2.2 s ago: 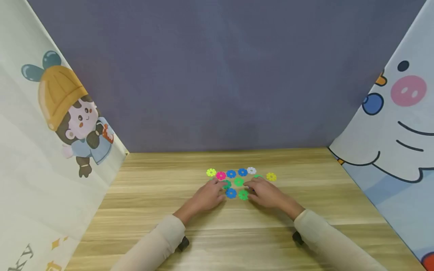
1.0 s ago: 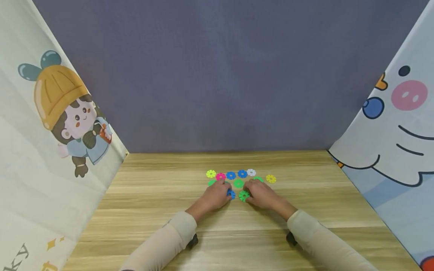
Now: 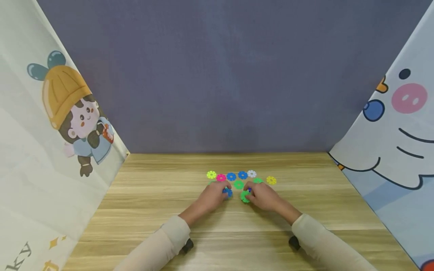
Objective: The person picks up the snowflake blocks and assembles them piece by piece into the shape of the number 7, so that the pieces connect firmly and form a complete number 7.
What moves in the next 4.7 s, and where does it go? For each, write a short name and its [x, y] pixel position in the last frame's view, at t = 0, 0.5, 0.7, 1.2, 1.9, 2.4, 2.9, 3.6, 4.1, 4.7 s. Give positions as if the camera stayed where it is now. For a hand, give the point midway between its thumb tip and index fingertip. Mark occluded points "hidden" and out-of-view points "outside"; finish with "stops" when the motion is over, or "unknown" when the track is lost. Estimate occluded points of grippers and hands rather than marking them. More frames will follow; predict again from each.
green snowflake block: [245, 196] [242, 194] [241, 194] [240, 194] [240, 196] [239, 196] [239, 196] [237, 196] stops
left hand: [232, 193] [231, 193] [231, 193] [233, 194] [235, 195] [235, 196] [235, 196] [235, 196] [242, 198] [239, 198]

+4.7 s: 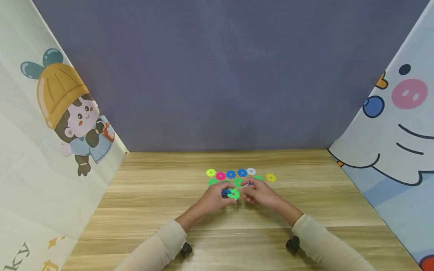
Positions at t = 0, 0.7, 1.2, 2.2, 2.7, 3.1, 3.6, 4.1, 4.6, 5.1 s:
blue snowflake block: hidden hidden [263, 188] [265, 189] [262, 190] [255, 191] [248, 192] [244, 193] [242, 190] [242, 190]
right hand: [244, 188] [259, 188] [267, 190] [269, 190] [264, 189] [259, 192] [252, 194] [247, 195] [245, 193] [244, 193]

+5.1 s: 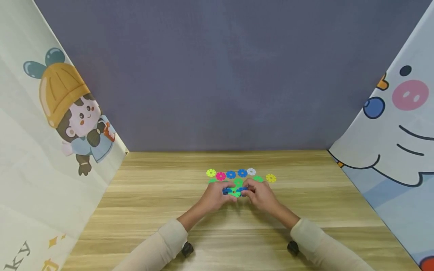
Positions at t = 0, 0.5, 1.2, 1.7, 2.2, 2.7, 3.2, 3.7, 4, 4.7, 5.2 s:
dark blue snowflake block: [253, 187] [253, 187] [253, 187] [253, 187] [252, 186] [253, 186] [254, 188] [252, 192] [249, 193] [246, 192] [245, 190]
right hand: [244, 193] [243, 193] [247, 188] [256, 188] [255, 187] [255, 187] [257, 188] [256, 191] [251, 192] [249, 192] [247, 189]

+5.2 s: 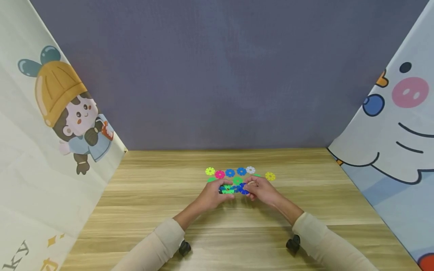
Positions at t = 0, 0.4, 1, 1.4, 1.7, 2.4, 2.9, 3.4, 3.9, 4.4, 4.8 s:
blue snowflake block: [236, 188] [236, 188] [236, 189] [234, 191] [230, 194] [227, 192] [226, 193] stops
dark blue snowflake block: [243, 189] [243, 189] [242, 190] [241, 192] [237, 194] [233, 195] [232, 195] stops
right hand: [246, 188] [245, 189] [244, 189] [245, 191] [241, 194] [242, 193] [254, 182] [260, 178] [260, 179] stops

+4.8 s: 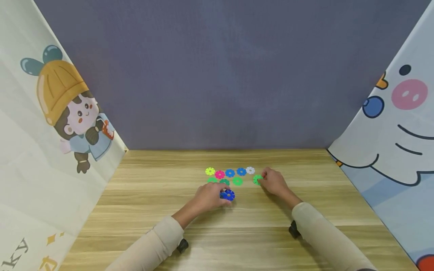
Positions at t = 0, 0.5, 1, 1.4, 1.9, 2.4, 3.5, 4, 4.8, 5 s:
green snowflake block: [258, 180] [252, 185] [245, 191] [243, 192] [241, 192] [239, 191] [237, 192] stops
right hand: [263, 180] [256, 187] [248, 193] [246, 194] [244, 195] [242, 195] [249, 189] [259, 183] [272, 174] [273, 176]

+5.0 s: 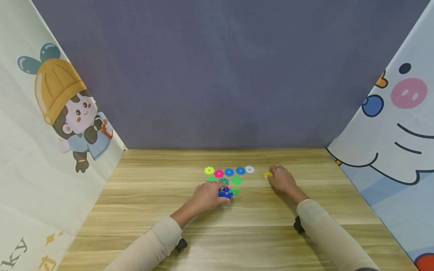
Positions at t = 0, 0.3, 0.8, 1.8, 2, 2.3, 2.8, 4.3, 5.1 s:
yellow snowflake block: [268, 175] [269, 175] [269, 175] [260, 184] [255, 185] [250, 188] [245, 190] [242, 186] [239, 188]
right hand: [272, 175] [272, 176] [273, 176] [264, 182] [259, 184] [253, 187] [248, 189] [246, 187] [243, 186]

